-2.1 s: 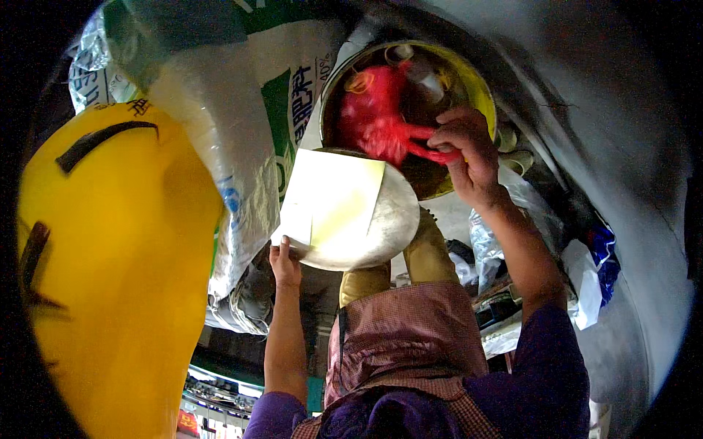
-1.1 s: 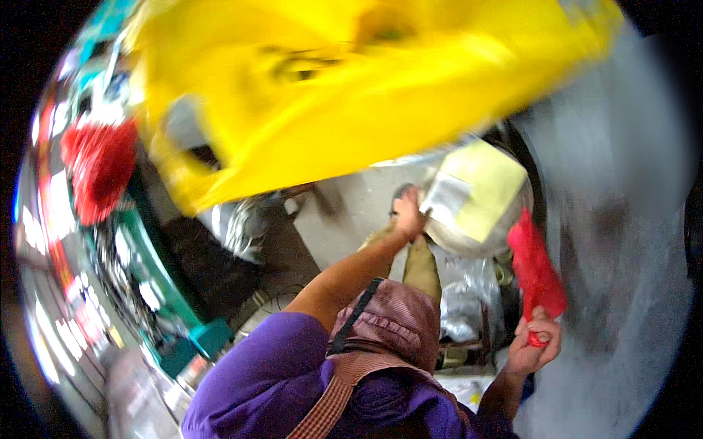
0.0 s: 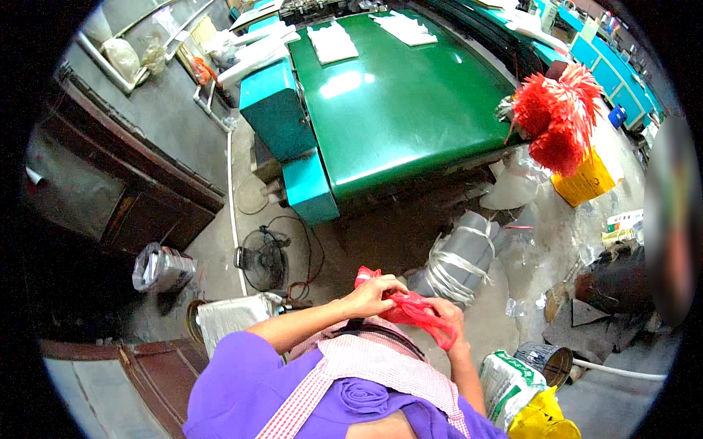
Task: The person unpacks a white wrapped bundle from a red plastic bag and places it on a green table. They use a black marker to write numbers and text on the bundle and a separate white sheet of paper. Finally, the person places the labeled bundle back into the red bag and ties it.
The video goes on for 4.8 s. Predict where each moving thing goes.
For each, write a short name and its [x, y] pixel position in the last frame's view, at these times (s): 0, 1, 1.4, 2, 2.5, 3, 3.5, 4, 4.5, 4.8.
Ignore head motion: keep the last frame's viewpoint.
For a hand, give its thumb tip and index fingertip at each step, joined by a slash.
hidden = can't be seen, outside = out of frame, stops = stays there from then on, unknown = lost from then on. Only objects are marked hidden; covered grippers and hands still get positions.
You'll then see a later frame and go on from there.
red plastic bag: [412, 307] [402, 133] [410, 119] [397, 119] [401, 121] [403, 137] [408, 115] [405, 84] [387, 72] [380, 75]
bundle of white plastic sheets with handwriting: hidden hidden hidden hidden hidden hidden [432, 72] [433, 51] [452, 39] [430, 60]
yellow rubber band: hidden hidden hidden hidden hidden hidden hidden hidden [454, 39] [434, 58]
left hand: [391, 302]/[405, 292] [375, 124]/[373, 118] [376, 93]/[376, 92] [369, 83]/[371, 82] [379, 77]/[384, 79] [373, 102]/[373, 99] [375, 69]/[384, 67] [372, 39]/[375, 37] [395, 37]/[398, 26] [398, 53]/[394, 40]
right hand: [425, 312]/[424, 303] [433, 99]/[430, 96] [444, 93]/[443, 90] [410, 90]/[400, 82] [398, 108]/[393, 110] [414, 106]/[413, 110] [441, 76]/[430, 69] [442, 60]/[437, 51] [454, 43]/[456, 35] [441, 60]/[434, 53]

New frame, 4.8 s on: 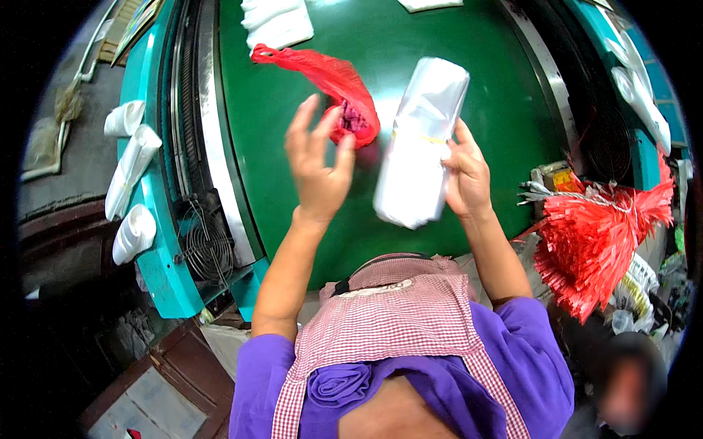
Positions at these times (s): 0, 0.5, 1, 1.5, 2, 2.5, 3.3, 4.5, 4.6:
bundle of white plastic sheets with handwriting: [422, 143] [426, 143] [407, 154] [378, 200] [385, 232] [358, 195] [359, 203] [364, 197] [364, 196]
yellow rubber band: [433, 139] [419, 137] [404, 156] [376, 211] [452, 166] hidden hidden hidden hidden
left hand: [350, 140]/[338, 109] [327, 127]/[296, 107] [370, 203]/[365, 172] [388, 219]/[368, 179] [349, 235]/[363, 188] [344, 211]/[342, 197] [352, 224]/[353, 221] [274, 221]/[265, 203] [273, 216]/[265, 197]
right hand: [444, 160]/[439, 110] [442, 158]/[444, 109] [419, 165]/[429, 116] [385, 217]/[380, 191] [468, 148]/[469, 136] [410, 202]/[407, 194] [364, 240]/[366, 221] [460, 202]/[459, 202] [459, 205]/[459, 206]

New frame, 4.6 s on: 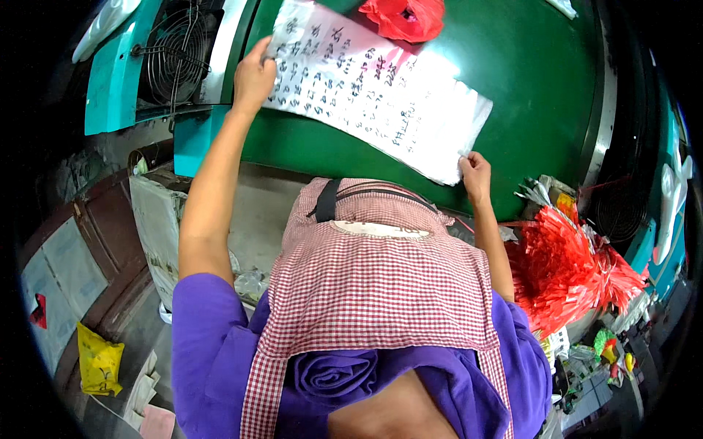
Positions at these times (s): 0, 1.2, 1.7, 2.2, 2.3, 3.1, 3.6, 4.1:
bundle of white plastic sheets with handwriting: [376, 91] [412, 81] stops
yellow rubber band: hidden [519, 165] [535, 163] stops
left hand: [269, 60]/[273, 38] [361, 125]/[374, 111] [364, 132]/[374, 120] [365, 132]/[375, 119] [365, 133]/[375, 119] [365, 129]/[371, 116] [360, 125]/[369, 110] [357, 109]/[360, 95]
right hand: [460, 159]/[458, 160] [525, 170]/[524, 162] [423, 205]/[408, 192] [393, 216]/[393, 216] [389, 214]/[393, 213] [407, 219]/[403, 218] [381, 208]/[376, 201] [359, 213]/[352, 207]

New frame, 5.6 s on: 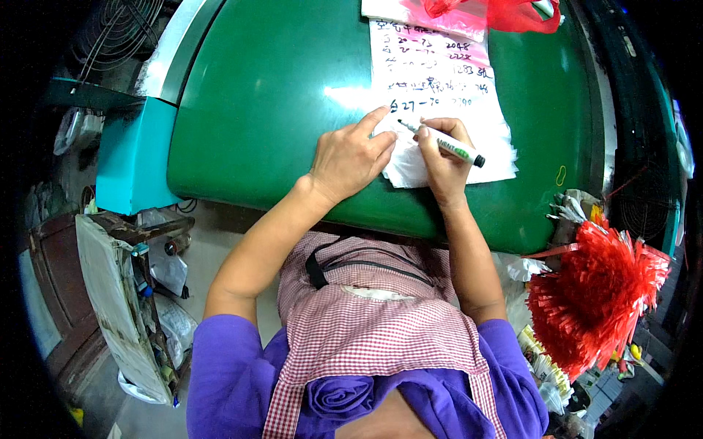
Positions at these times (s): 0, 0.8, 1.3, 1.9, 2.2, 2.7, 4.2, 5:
left hand: [387, 148]/[392, 137] [386, 151]/[391, 139] [388, 151]/[391, 139] [387, 152]/[392, 138] [387, 152]/[393, 137] [386, 151]/[390, 138] [398, 131]/[403, 103] [401, 143]/[409, 92]

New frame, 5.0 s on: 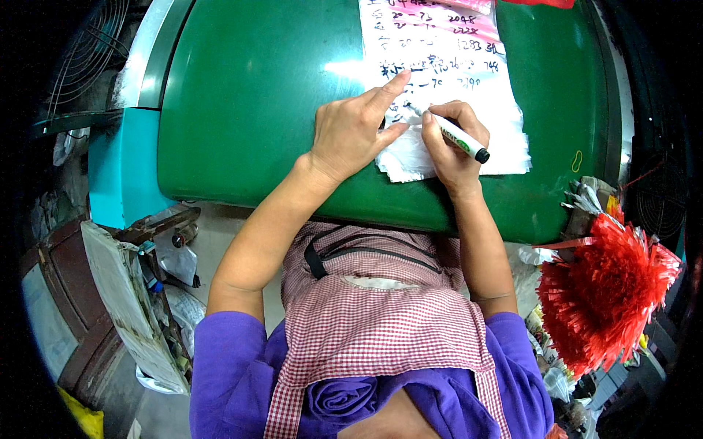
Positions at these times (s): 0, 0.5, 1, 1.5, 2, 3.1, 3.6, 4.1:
white-barreled black marker: [453, 134] [454, 137] [469, 137] [461, 133] [461, 131] [467, 136] stops
right hand: [426, 117]/[433, 116] [428, 121]/[434, 120] [444, 116]/[452, 115] [434, 113]/[444, 110] [434, 113]/[442, 111] [438, 118]/[445, 116] stops

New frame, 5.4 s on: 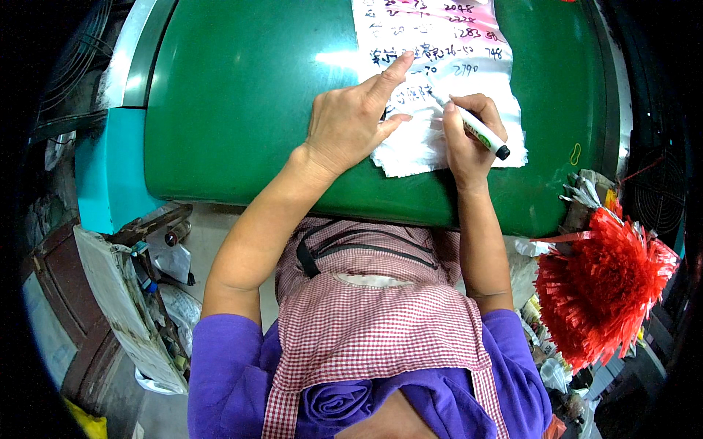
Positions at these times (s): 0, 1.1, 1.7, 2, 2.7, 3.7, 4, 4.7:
bundle of white plastic sheets with handwriting: [433, 57] [427, 99] [423, 120] [425, 127] stops
white-barreled black marker: [473, 126] [517, 177] [477, 176] [473, 186] [472, 191] [477, 187] [478, 183] [483, 187]
black marker cap: [383, 113] [371, 160] [404, 122] [392, 132] hidden [391, 136] stops
left hand: [404, 120]/[411, 55] [392, 160]/[400, 100] [414, 118]/[446, 91] [408, 131]/[436, 99] unknown
right hand: [446, 107]/[452, 106] [508, 161]/[511, 154] [455, 159]/[460, 152] [451, 170]/[459, 164] [447, 174]/[453, 170] [458, 166]/[465, 164] stops

